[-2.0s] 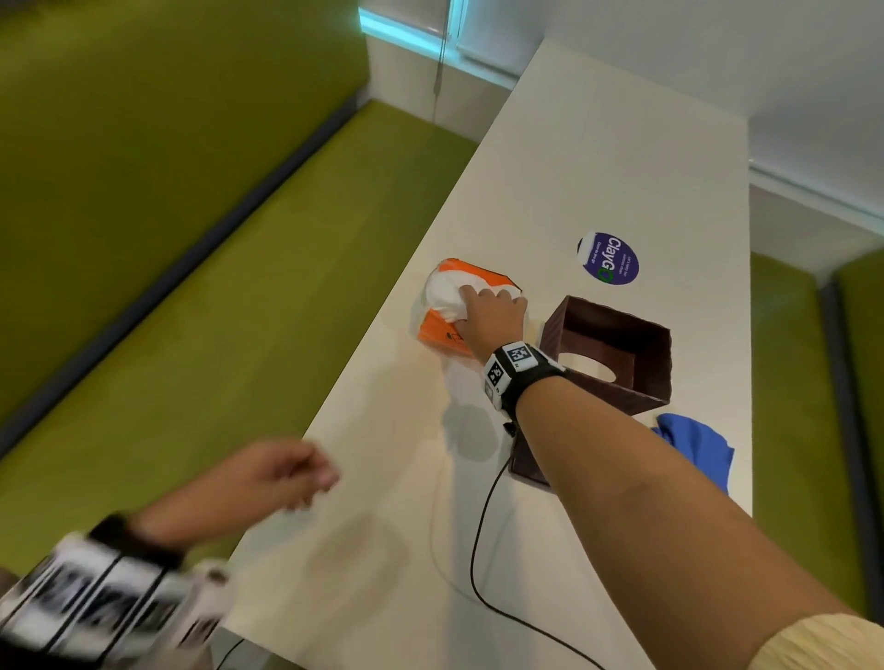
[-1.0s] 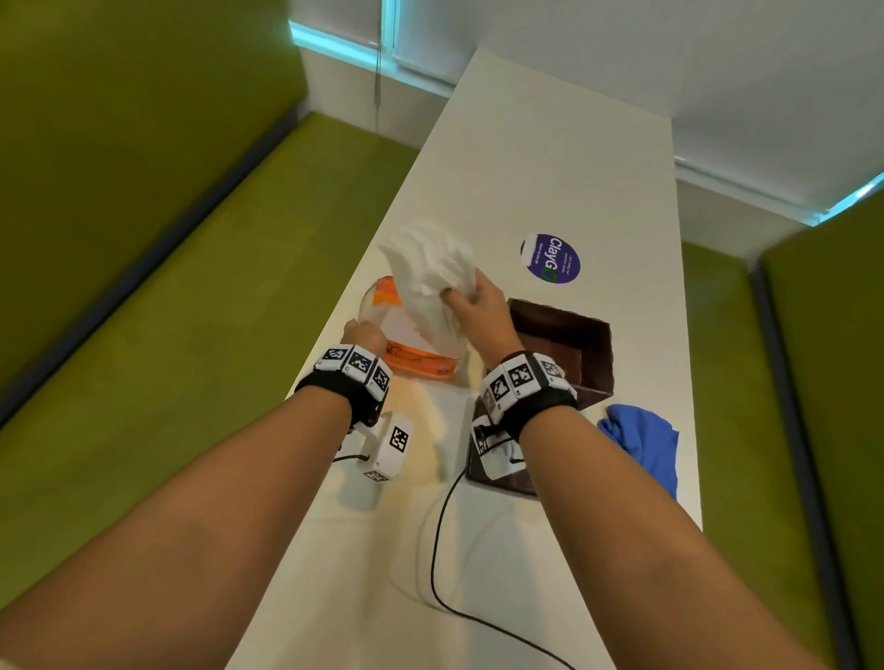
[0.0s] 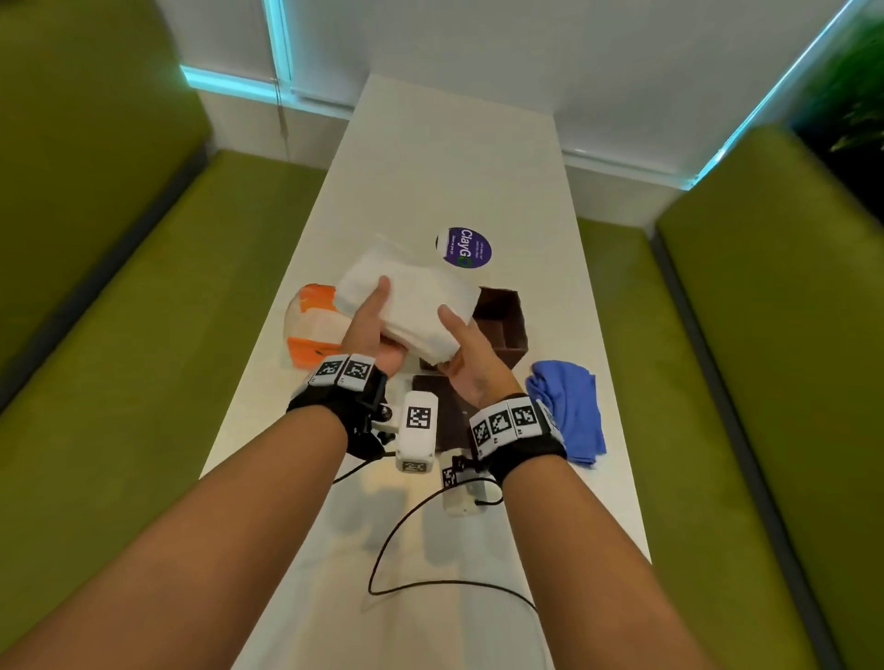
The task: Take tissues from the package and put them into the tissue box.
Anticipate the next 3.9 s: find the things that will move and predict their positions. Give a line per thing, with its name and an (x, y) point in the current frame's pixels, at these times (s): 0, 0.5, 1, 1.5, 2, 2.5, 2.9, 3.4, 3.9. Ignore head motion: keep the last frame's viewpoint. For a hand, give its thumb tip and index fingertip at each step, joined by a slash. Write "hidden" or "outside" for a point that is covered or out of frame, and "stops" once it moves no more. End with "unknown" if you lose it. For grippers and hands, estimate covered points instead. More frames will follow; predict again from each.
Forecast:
white tissue stack: (407, 298) (435, 309) (445, 330) (431, 304) (460, 340) (476, 320) (481, 307) (469, 312) hidden
left hand: (389, 277)/(412, 285) (410, 301)/(411, 298) (423, 307)/(431, 319) (380, 286)/(410, 270) (416, 299)/(448, 298) (449, 305)/(459, 309) (450, 305)/(442, 304) (451, 316)/(422, 276) unknown
right hand: (437, 308)/(435, 298) (460, 316)/(460, 302) (463, 335)/(473, 305) (449, 342)/(475, 288) (475, 340)/(477, 320) (489, 320)/(494, 305) (515, 294)/(526, 281) (505, 316)/(512, 305) unknown

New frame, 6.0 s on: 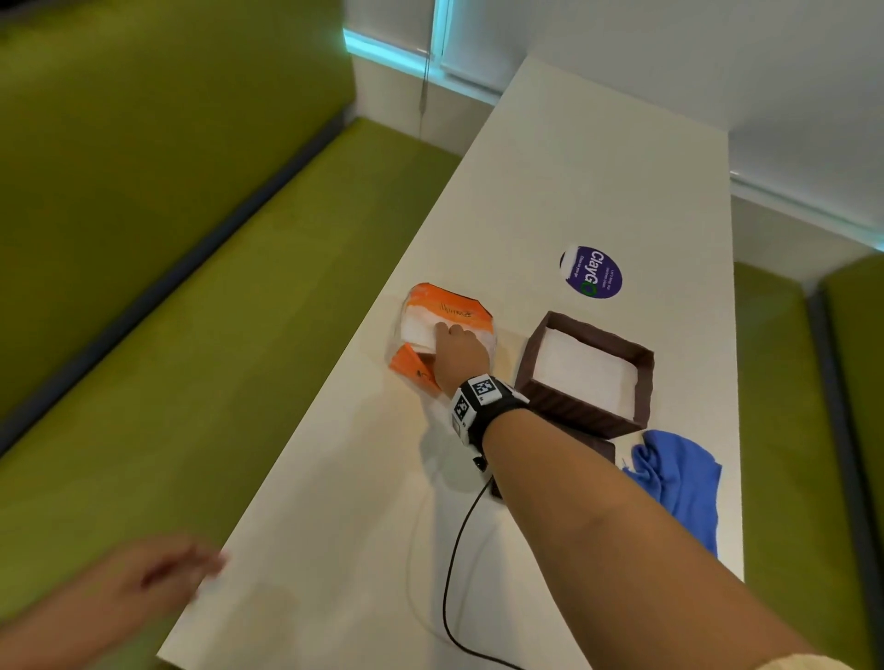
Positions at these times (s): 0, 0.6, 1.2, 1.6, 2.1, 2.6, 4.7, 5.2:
white tissue stack: hidden (445, 321) (548, 278) (585, 334) (606, 340) (606, 342) hidden hidden

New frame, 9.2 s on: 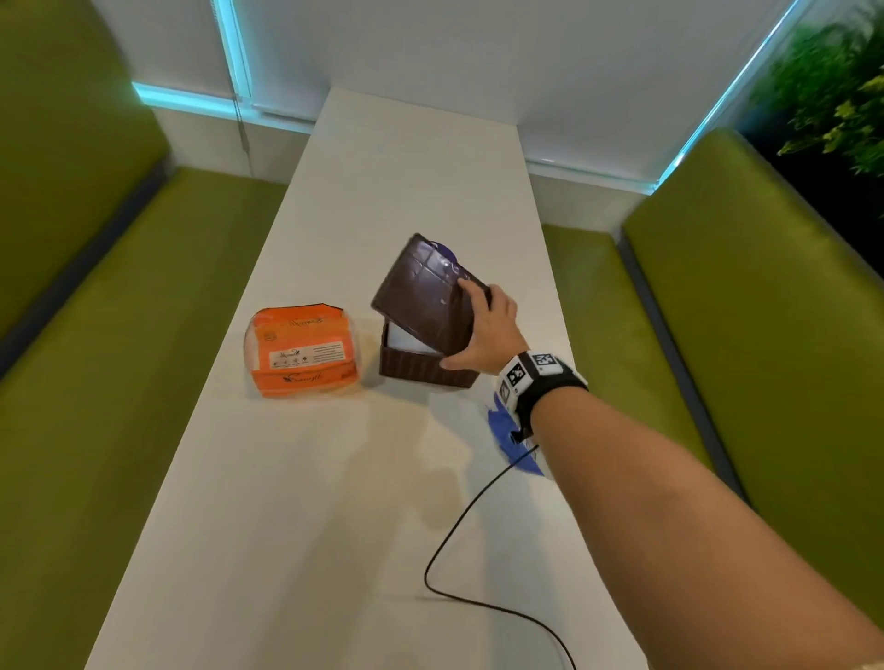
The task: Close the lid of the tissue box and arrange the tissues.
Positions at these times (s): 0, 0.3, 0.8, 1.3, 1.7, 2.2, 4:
flat brown box lid: hidden hidden (433, 316) (438, 321) (434, 337) stops
brown tissue box: (428, 356) (428, 356) (432, 349) (435, 356) (431, 369) (432, 372) (439, 311)

